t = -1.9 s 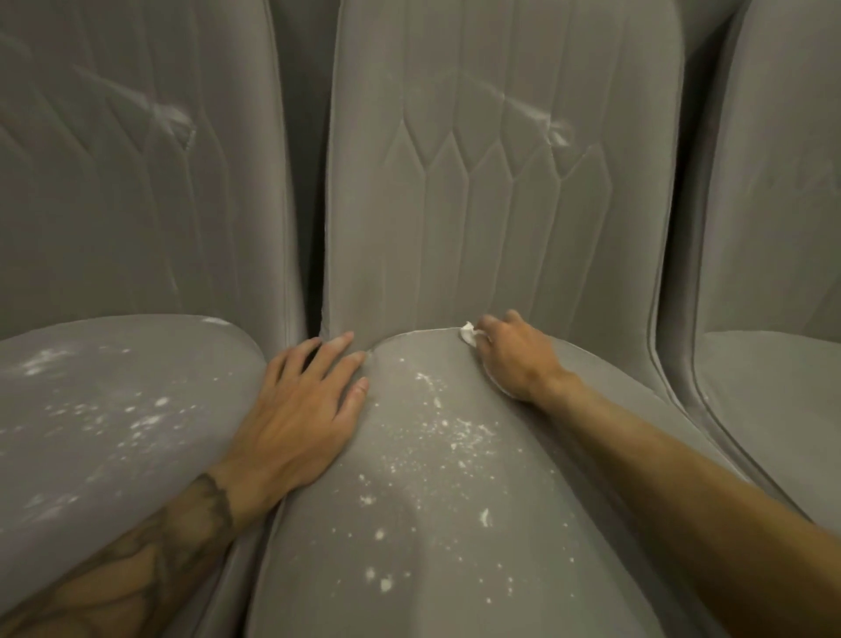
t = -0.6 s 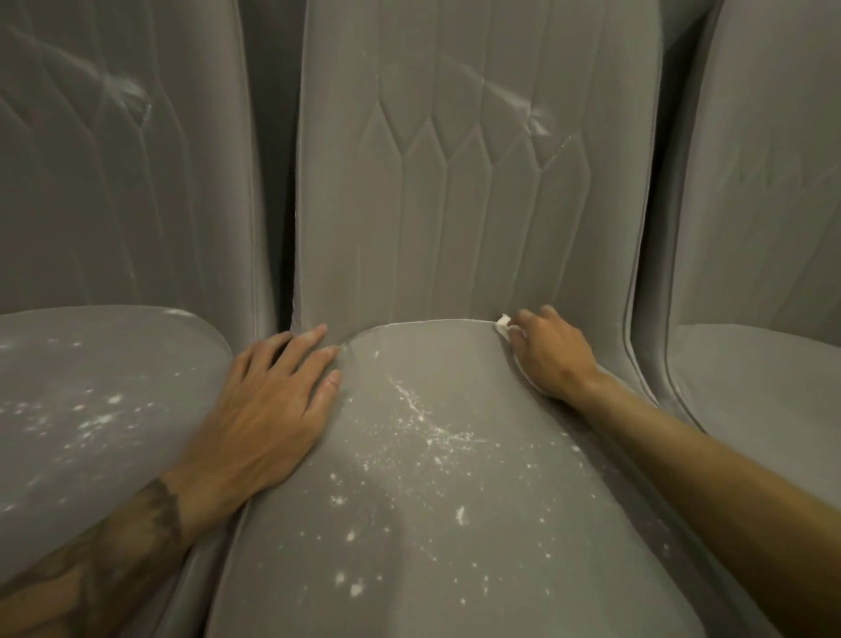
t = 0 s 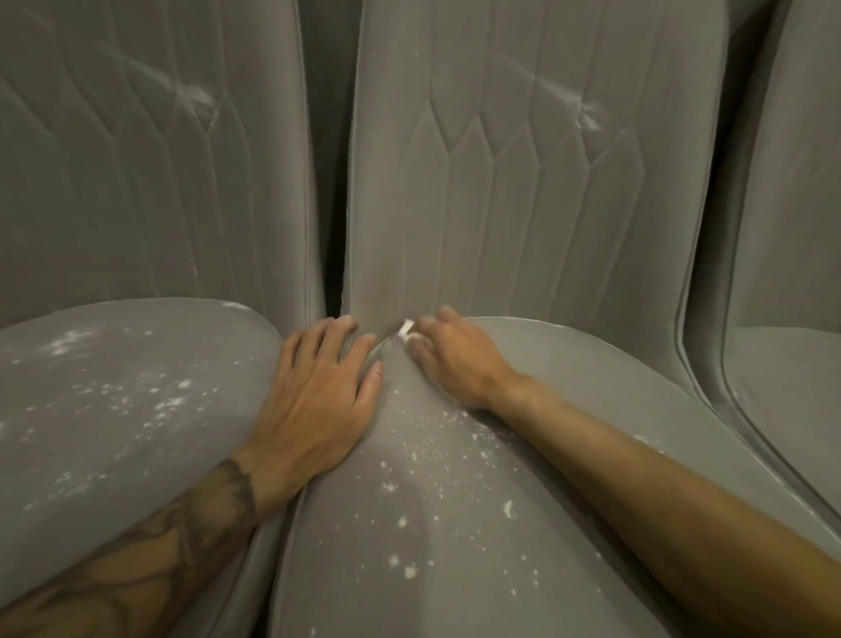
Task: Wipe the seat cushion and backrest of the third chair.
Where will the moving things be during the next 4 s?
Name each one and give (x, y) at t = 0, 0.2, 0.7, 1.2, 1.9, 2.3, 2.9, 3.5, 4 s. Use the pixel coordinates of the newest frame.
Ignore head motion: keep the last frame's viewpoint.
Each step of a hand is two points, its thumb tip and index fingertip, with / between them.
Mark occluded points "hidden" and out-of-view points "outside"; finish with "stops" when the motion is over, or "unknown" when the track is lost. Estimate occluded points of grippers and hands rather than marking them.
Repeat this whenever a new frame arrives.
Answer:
white cleaning wipe: (407, 330) (413, 339) (387, 336) (366, 365) (350, 374) (330, 416) (429, 350) (414, 379) (510, 349)
left hand: (371, 369)/(370, 347) (366, 365)/(360, 339) (335, 370)/(350, 336) (342, 369)/(352, 336) (322, 359)/(345, 330) (322, 371)/(347, 332) (334, 379)/(347, 335) stops
right hand: (413, 335)/(416, 339) (425, 339)/(428, 337) (396, 331)/(401, 327) (372, 370)/(380, 373) (354, 376)/(358, 377) (341, 415)/(337, 410) (439, 345)/(441, 343) (433, 380)/(434, 376) (524, 350)/(526, 351)

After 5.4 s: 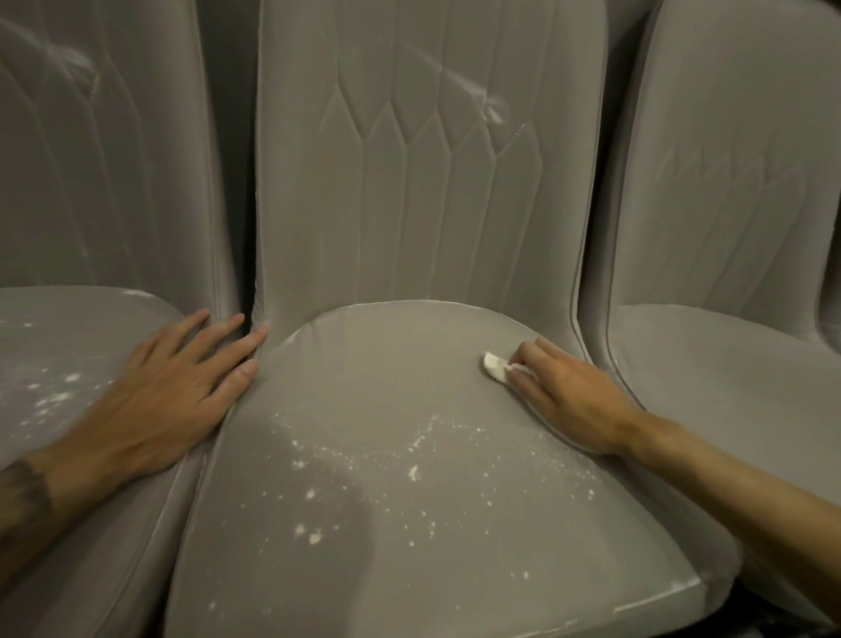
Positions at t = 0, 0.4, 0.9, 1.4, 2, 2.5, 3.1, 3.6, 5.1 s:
white cleaning wipe: (497, 367) (511, 376) (538, 355) (515, 365) (424, 410) (373, 372) (297, 358) (226, 427) (209, 456)
left hand: (241, 368)/(258, 331) (243, 367)/(262, 331) (241, 365)/(258, 324) (245, 364)/(263, 329) (243, 365)/(263, 326) (244, 363)/(262, 321) (234, 357)/(259, 318) stops
right hand: (511, 370)/(514, 372) (527, 381)/(526, 383) (547, 356)/(551, 360) (525, 369)/(531, 371) (440, 415)/(444, 415) (385, 371)/(394, 369) (306, 353)/(317, 357) (235, 417)/(241, 414) (220, 445)/(228, 441)

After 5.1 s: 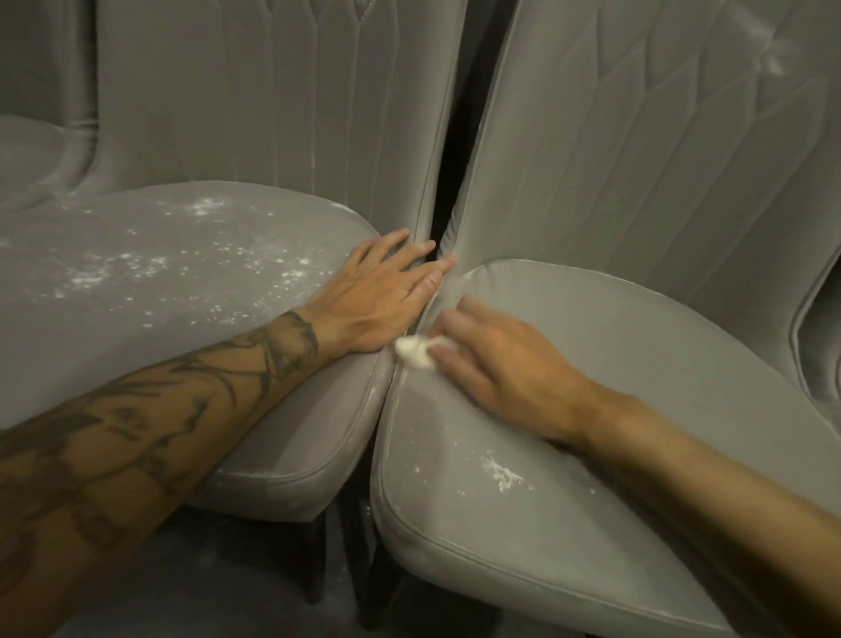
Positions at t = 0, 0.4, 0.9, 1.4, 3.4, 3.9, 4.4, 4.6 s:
white cleaning wipe: (417, 351) (457, 340) (480, 398) (520, 422) (781, 431) (705, 496) (644, 466) (716, 424)
right hand: (431, 344)/(430, 345) (472, 339)/(471, 340) (503, 403)/(495, 400) (545, 429)/(540, 425) (808, 439)/(799, 441) (738, 522)/(722, 514) (679, 475)/(672, 471) (746, 426)/(747, 432)

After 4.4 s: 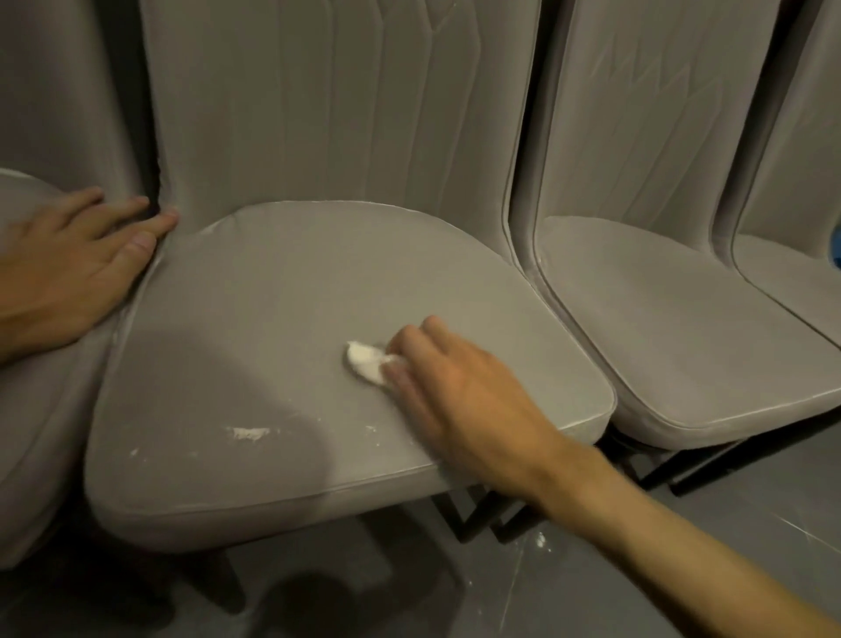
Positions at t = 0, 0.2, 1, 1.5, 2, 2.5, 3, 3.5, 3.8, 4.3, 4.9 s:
white cleaning wipe: (368, 362) (435, 309) (264, 319) (110, 357) (63, 468) (107, 360) (112, 293) (106, 288) (92, 333) (2, 499) (58, 461)
left hand: (143, 249)/(176, 230) (137, 235)/(168, 211) (153, 246)/(169, 207) (155, 246)/(167, 201) (160, 246)/(167, 202) (147, 245)/(158, 209) (86, 249)/(113, 215) (75, 243)/(109, 213) (74, 243)/(113, 215) (83, 245)/(116, 215) (84, 251)/(116, 215)
right hand: (389, 360)/(395, 358) (449, 303)/(459, 308) (275, 312)/(291, 310) (123, 349)/(144, 341) (90, 462)/(110, 449) (121, 349)/(146, 344) (118, 285)/(143, 280) (108, 278)/(135, 273) (96, 337)/(124, 337) (9, 497)/(45, 492) (61, 446)/(109, 431)

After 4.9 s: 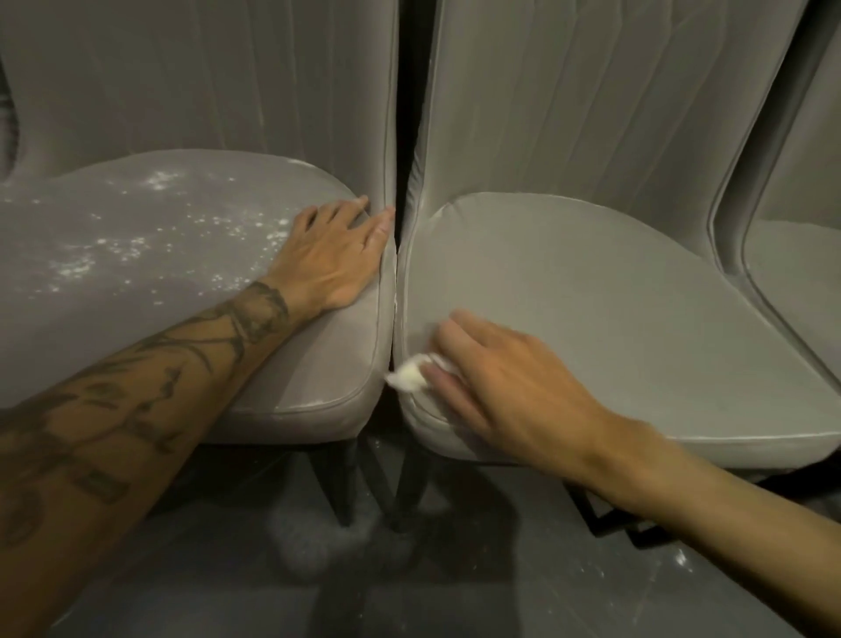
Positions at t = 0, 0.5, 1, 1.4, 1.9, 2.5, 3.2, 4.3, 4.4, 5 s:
white cleaning wipe: (411, 375) (388, 378) (412, 384) (649, 379) (767, 371) (719, 333) (682, 241) (567, 187) (586, 192) (536, 186)
left hand: (377, 228)/(388, 202) (378, 228)/(390, 203) (379, 230)/(389, 206) (388, 226)/(389, 208) (392, 230)/(390, 211) (375, 225)/(391, 209) (423, 231)/(411, 211) (422, 223)/(413, 216) (420, 228)/(415, 217) (418, 233)/(411, 216)
right hand: (423, 365)/(432, 362) (399, 379)/(411, 370) (434, 395)/(447, 387) (659, 394)/(666, 401) (782, 376)/(792, 394) (737, 338)/(747, 351) (698, 243)/(704, 248) (587, 191)/(591, 198) (614, 202)/(611, 199) (548, 185)/(542, 188)

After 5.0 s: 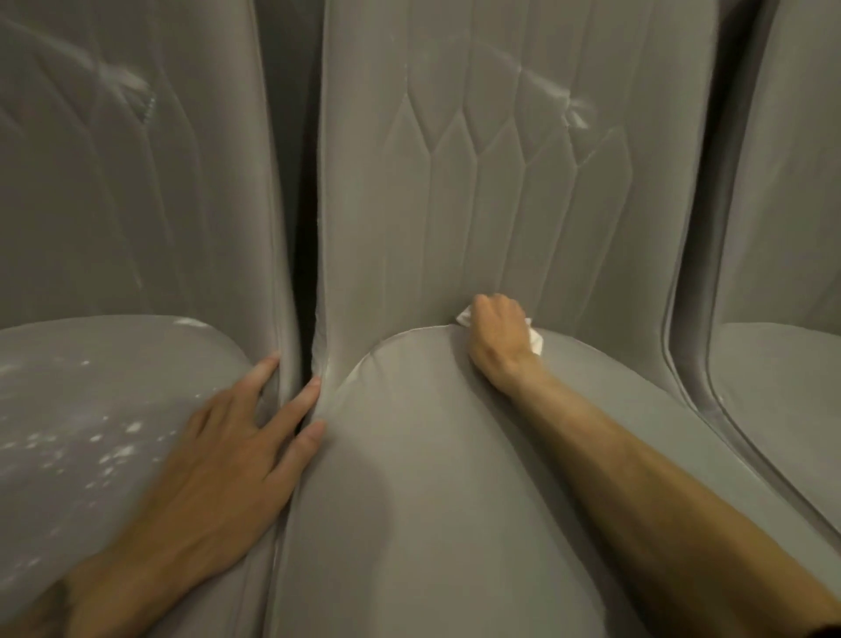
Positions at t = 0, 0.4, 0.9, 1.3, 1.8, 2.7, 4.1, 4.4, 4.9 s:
white cleaning wipe: (468, 317) (455, 315) (379, 339) (349, 367) (190, 523) (296, 440) (478, 119) outside outside
left hand: (309, 426)/(314, 385) (308, 425)/(319, 376) (298, 418)/(316, 374) (276, 422)/(311, 379) (259, 408)/(295, 378) (285, 413)/(297, 385) (363, 175)/(336, 108) (362, 104)/(340, 24) (365, 108)/(346, 26)
right hand: (480, 317)/(475, 318) (481, 315)/(475, 317) (391, 336)/(390, 336) (355, 368)/(356, 364) (213, 533)/(213, 518) (333, 436)/(314, 419) (499, 149)/(502, 139) outside outside

